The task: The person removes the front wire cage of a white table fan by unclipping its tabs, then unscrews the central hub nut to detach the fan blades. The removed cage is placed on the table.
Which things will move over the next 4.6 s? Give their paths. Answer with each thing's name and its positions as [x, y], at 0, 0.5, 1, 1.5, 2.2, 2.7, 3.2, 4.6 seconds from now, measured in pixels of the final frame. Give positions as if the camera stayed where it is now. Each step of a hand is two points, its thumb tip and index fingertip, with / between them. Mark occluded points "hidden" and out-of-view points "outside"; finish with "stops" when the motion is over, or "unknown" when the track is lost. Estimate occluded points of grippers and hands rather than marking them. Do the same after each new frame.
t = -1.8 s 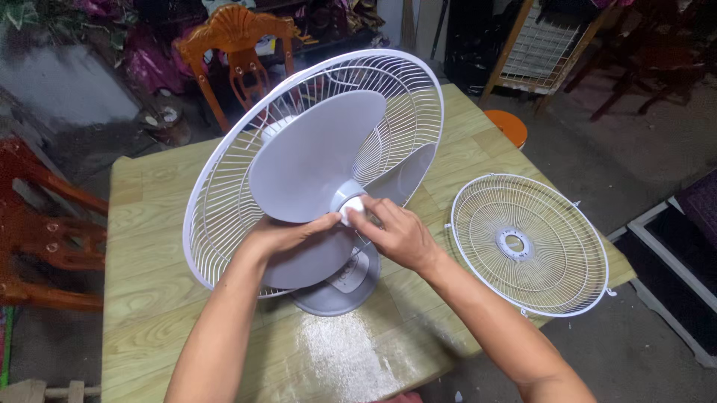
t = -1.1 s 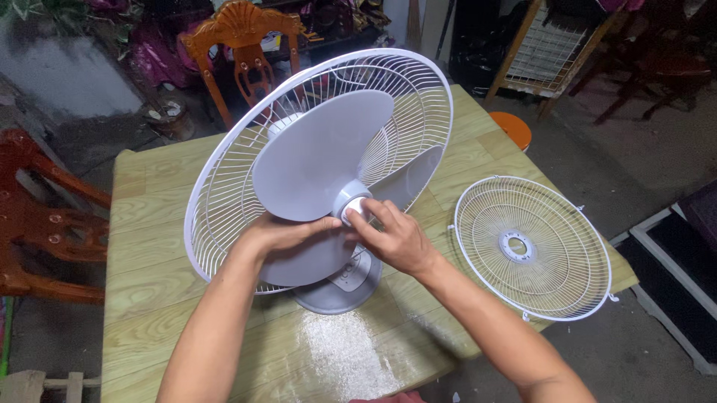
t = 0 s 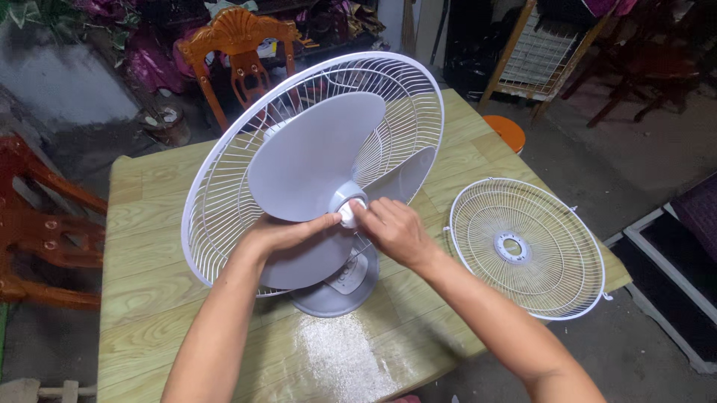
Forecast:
right hand: [360, 226]/[355, 202] [342, 236]/[373, 215] [360, 234]/[347, 217] [347, 236]/[374, 212] [347, 235]/[368, 211] [358, 245]/[344, 231] [346, 234]/[362, 206] [358, 240]/[344, 220]

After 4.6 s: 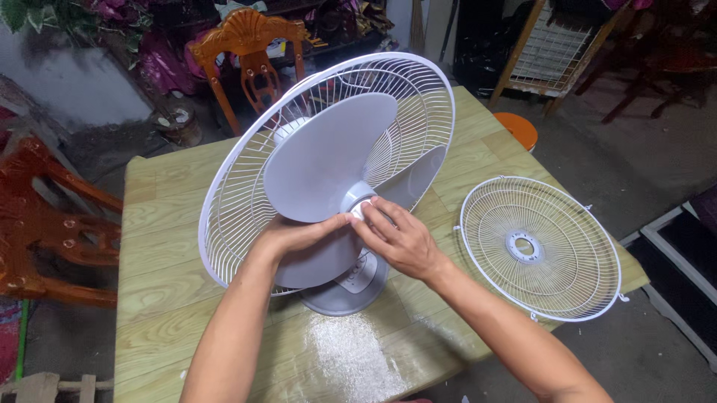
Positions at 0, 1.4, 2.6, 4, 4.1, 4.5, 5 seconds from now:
right hand: [368, 237]/[354, 217] [355, 233]/[379, 213] [371, 238]/[351, 226] [373, 231]/[354, 221] [372, 239]/[356, 224] [362, 224]/[378, 205] [367, 236]/[361, 212]

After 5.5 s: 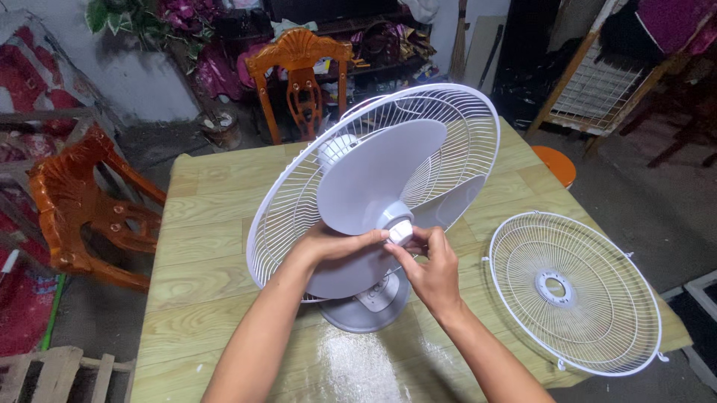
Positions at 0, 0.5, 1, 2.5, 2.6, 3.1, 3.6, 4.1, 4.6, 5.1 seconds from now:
right hand: [391, 247]/[416, 235] [408, 254]/[393, 239] [391, 243]/[413, 235] [391, 250]/[414, 233] [389, 244]/[414, 235] [409, 251]/[402, 231] [391, 246]/[412, 239] [412, 257]/[393, 237] [391, 243]/[415, 232] [413, 249]/[401, 228]

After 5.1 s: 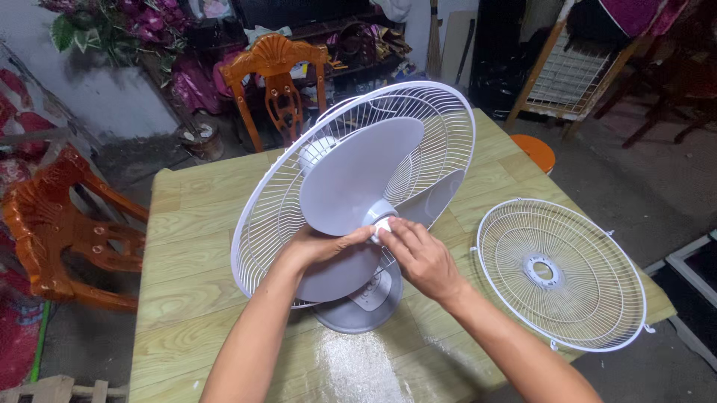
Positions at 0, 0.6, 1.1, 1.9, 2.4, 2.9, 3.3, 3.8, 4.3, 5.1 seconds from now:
right hand: [397, 245]/[382, 226] [393, 253]/[377, 228] [375, 244]/[395, 228] [387, 251]/[380, 231] [372, 256]/[398, 217] [379, 251]/[392, 227] [375, 260]/[397, 224] [374, 244]/[399, 233] [390, 263]/[369, 245] [392, 250]/[376, 228]

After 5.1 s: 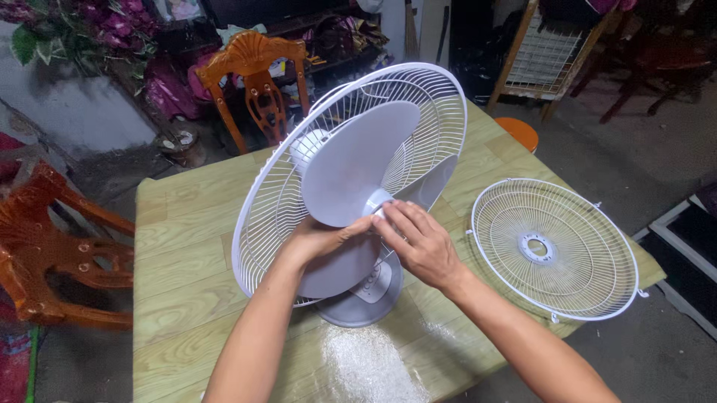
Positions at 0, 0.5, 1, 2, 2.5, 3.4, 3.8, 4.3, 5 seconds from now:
right hand: [396, 236]/[379, 215] [376, 232]/[400, 216] [393, 236]/[385, 215] [396, 237]/[383, 222] [374, 250]/[395, 213] [379, 248]/[398, 208] [381, 241]/[392, 215] [379, 249]/[387, 215] [380, 230]/[405, 224]

